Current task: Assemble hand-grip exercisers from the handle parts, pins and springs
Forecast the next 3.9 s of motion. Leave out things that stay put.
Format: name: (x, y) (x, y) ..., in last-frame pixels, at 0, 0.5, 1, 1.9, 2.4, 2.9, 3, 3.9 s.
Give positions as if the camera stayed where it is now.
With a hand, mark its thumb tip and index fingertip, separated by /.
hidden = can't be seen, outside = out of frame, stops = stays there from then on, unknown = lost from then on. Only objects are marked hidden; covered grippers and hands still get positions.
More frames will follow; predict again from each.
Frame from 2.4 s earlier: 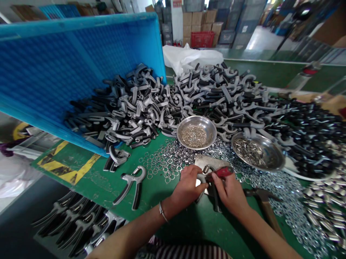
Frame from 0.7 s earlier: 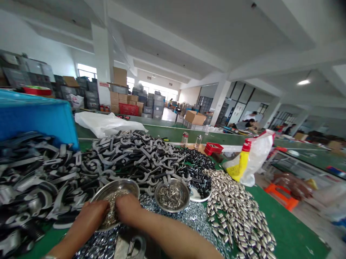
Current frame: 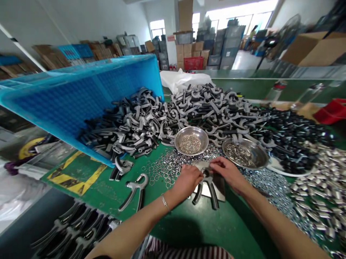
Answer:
wooden-handled claw hammer: (259, 205) (259, 205) (259, 205) (249, 198) (243, 193) (227, 194) (229, 190) (238, 189)
left hand: (203, 179)/(202, 179) (200, 187)/(205, 179) (193, 165)/(196, 162) (192, 148)/(193, 148) (192, 146)/(193, 147) (196, 147)/(195, 147) (199, 158)/(200, 158) (206, 169)/(205, 170)
right hand: (211, 163)/(210, 164) (212, 180)/(211, 182) (207, 181)/(204, 180) unknown

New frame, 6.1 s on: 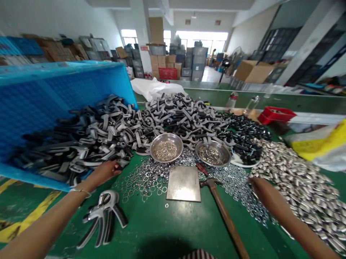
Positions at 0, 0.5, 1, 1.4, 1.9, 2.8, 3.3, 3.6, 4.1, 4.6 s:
short grey and black handle: (115, 168) (134, 182) (165, 211) (165, 210) (169, 205) (178, 208) (175, 195) (177, 196) (187, 219) (138, 205)
silver coil spring: hidden (251, 176) (233, 188) (188, 206) (187, 208) (191, 208) (191, 193) (189, 192) (187, 200) (135, 195)
left hand: (120, 172)/(117, 170) (143, 185)/(144, 177) (159, 214)/(167, 208) (158, 209)/(163, 204) (174, 209)/(175, 204) (188, 210)/(187, 210) (176, 203)/(175, 184) (177, 205)/(177, 189) (194, 234)/(196, 204) (141, 195)/(144, 200)
right hand: (247, 187)/(245, 188) (248, 179)/(248, 177) (235, 186)/(233, 187) (188, 208)/(186, 207) (189, 204)/(188, 209) (195, 203)/(193, 203) (194, 196)/(193, 193) (191, 195)/(191, 192) (186, 199)/(186, 200) (162, 189)/(160, 193)

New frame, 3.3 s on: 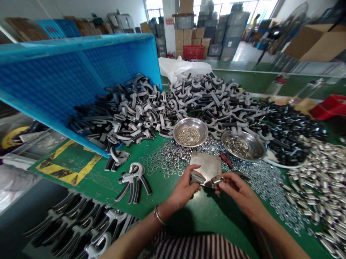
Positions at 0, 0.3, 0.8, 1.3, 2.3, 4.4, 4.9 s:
short grey and black handle: (198, 179) (200, 180) (211, 203) (166, 179) (198, 179) hidden hidden
silver coil spring: (217, 181) (216, 179) (212, 186) (164, 170) (192, 170) hidden hidden
left hand: (198, 186)/(199, 169) (198, 188)/(199, 174) (218, 219)/(220, 192) (167, 172)/(169, 176) (203, 170)/(204, 170) unknown
right hand: (221, 184)/(218, 180) (218, 182)/(216, 180) (212, 185)/(210, 186) (184, 170)/(181, 174) (208, 186)/(203, 176) unknown

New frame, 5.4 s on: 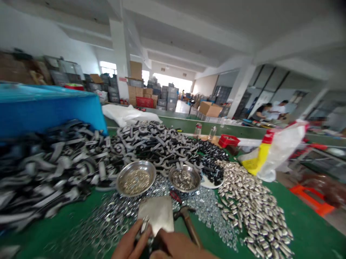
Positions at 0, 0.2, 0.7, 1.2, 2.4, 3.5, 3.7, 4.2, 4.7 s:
short grey and black handle: hidden (150, 240) (150, 237) (153, 242) (157, 219) (159, 217) (158, 217) (154, 219) (154, 219)
wooden-handled claw hammer: (191, 229) (191, 229) (191, 229) (191, 229) (193, 231) (189, 214) (183, 205) (171, 198) (194, 224)
silver coil spring: hidden (147, 229) (150, 224) (152, 231) (164, 206) (164, 206) (164, 206) hidden hidden

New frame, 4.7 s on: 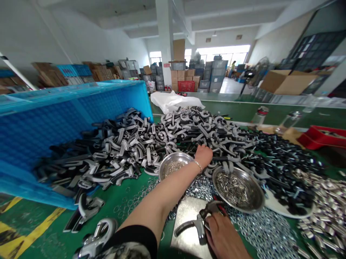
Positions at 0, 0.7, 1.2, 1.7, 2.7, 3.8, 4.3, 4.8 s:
short grey and black handle: (194, 225) (219, 238) outside outside outside (193, 248) stops
hooked grey and black handle: (205, 150) (186, 255) (184, 253) outside outside (191, 249) (191, 249) (183, 236)
silver coil spring: hidden (239, 245) outside (202, 258) outside (200, 227) stops
left hand: (209, 154)/(210, 154) outside/(196, 258) outside/(187, 230) outside outside (228, 187)/(229, 187) (227, 183)/(232, 180) (179, 216)/(184, 216)
right hand: (212, 226)/(206, 223) (236, 250)/(236, 240) outside outside outside (239, 183)/(238, 182) (210, 222)/(212, 228) (203, 218)/(205, 222)

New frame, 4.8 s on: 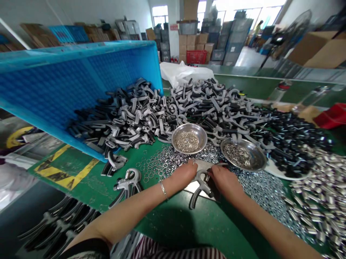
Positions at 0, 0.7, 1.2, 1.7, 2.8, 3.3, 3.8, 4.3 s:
short grey and black handle: (200, 191) (200, 191) (200, 191) (200, 191) (200, 194) (199, 195) (194, 182) (191, 188)
hooked grey and black handle: (197, 177) (203, 178) (203, 179) (204, 178) (200, 180) (214, 194) (205, 191) (203, 188)
wooden-handled claw hammer: hidden (234, 179) (231, 187) (235, 189) (220, 187) (261, 225) stops
red-handled screwdriver: (226, 169) (226, 169) (226, 169) (226, 169) (226, 169) (226, 169) (236, 170) (213, 167)
silver coil spring: (207, 179) (207, 179) (207, 179) (207, 179) hidden (201, 175) (198, 172) (196, 170)
left hand: (190, 170)/(194, 172) (200, 178)/(201, 179) (199, 179)/(200, 181) (202, 180)/(201, 181) (203, 192)/(196, 166) (198, 179)/(198, 170) (199, 186)/(199, 172) (196, 186)/(196, 173)
right hand: (210, 173)/(211, 175) (230, 185)/(228, 179) (229, 192)/(228, 193) (234, 192)/(232, 195) (222, 193)/(220, 193) (238, 182)/(238, 184) (226, 173)/(230, 172) (209, 165)/(210, 166)

